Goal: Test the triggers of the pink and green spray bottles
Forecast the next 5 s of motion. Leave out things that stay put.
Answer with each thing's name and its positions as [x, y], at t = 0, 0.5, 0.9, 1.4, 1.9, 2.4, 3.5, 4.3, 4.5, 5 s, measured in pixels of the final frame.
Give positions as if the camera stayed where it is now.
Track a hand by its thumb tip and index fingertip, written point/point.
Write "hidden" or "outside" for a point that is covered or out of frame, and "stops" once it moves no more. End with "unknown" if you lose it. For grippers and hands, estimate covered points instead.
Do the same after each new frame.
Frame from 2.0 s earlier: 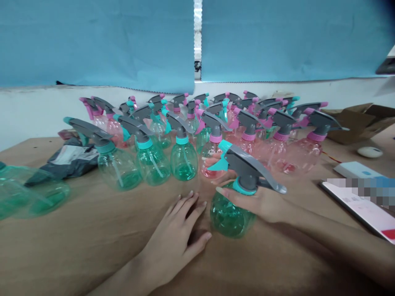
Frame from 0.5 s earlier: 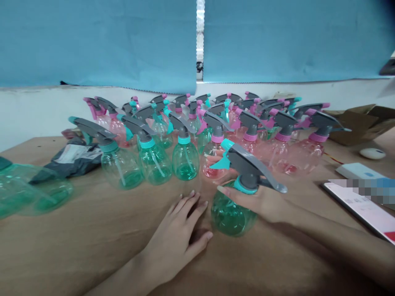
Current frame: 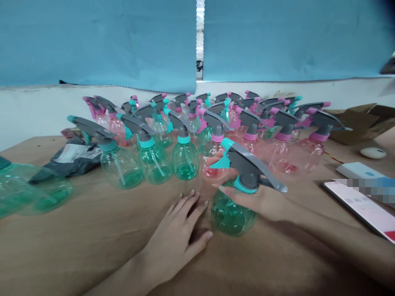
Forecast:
right hand: [219, 186]/[211, 185] [229, 191]/[226, 199] [223, 191]/[218, 186] [223, 190]/[219, 185] [224, 190]/[221, 184] [223, 189]/[219, 186] [227, 188]/[221, 195] [224, 190]/[218, 184] [224, 189]/[217, 182] [224, 189]/[218, 185]

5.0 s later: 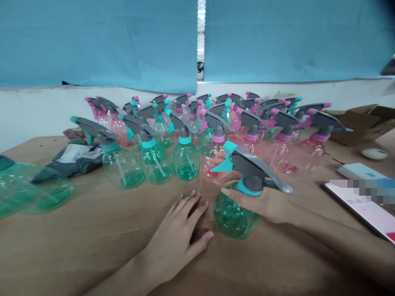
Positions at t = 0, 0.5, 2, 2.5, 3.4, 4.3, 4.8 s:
green spray bottle with teal collar: [241, 201] [242, 201] [224, 202] [140, 232] [73, 182] [77, 173] [77, 173]
green spray bottle with gray-blue collar: [119, 160] [119, 160] [119, 160] [119, 160] [120, 166] [119, 177] [142, 207]
left hand: [210, 234]/[209, 204] [210, 233]/[209, 204] [210, 238]/[206, 199] [151, 257]/[133, 216] [75, 196]/[55, 176] [67, 213]/[51, 187] [142, 251]/[123, 203]
right hand: [225, 190]/[219, 185] [226, 189]/[223, 188] [203, 192]/[195, 169] [75, 252]/[112, 214] [85, 146]/[105, 125] [83, 160]/[106, 143] [71, 235]/[117, 207]

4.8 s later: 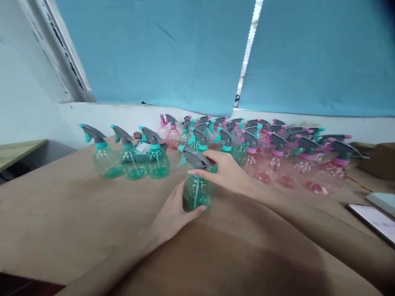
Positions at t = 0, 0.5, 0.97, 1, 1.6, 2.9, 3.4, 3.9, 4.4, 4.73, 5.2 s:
green spray bottle with gray-blue collar: [197, 184] [237, 195] [251, 194] [251, 194] [259, 188] stops
left hand: [203, 205]/[191, 176] [245, 223]/[235, 189] [260, 222]/[244, 185] [259, 222]/[243, 185] [237, 214]/[235, 188] [238, 212]/[235, 192] stops
right hand: [193, 173]/[202, 170] [230, 186]/[228, 167] [248, 180]/[240, 164] [248, 180]/[239, 166] [254, 174]/[250, 172] [253, 172]/[245, 155] [252, 173]/[245, 157] [252, 172]/[248, 173] [252, 170]/[250, 171] [253, 170]/[248, 169] [257, 174]/[252, 175]

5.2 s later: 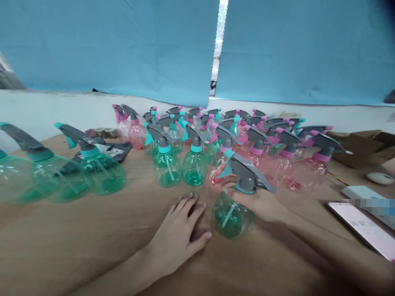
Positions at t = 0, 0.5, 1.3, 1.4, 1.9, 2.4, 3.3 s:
right hand: [228, 190]/[223, 192] [228, 193]/[218, 183] [223, 187]/[218, 184] [223, 188]/[215, 175] [220, 189]/[213, 168] [217, 192]/[214, 165] unknown

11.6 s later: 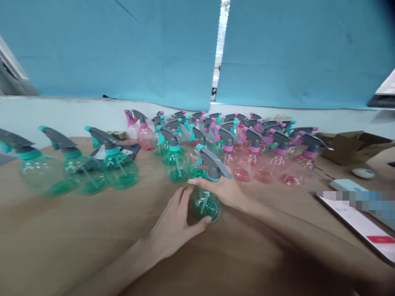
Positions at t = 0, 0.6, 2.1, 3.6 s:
green spray bottle with gray-blue collar: [207, 191] [158, 190] [147, 164] [147, 164]
green spray bottle with teal collar: [177, 158] [177, 158] [174, 162] [224, 197]
left hand: [207, 217]/[198, 185] [164, 214]/[149, 188] [150, 180]/[137, 159] [227, 229]/[220, 187]
right hand: [192, 183]/[194, 158] [135, 172]/[137, 175] [173, 141]/[177, 137] [220, 193]/[218, 163]

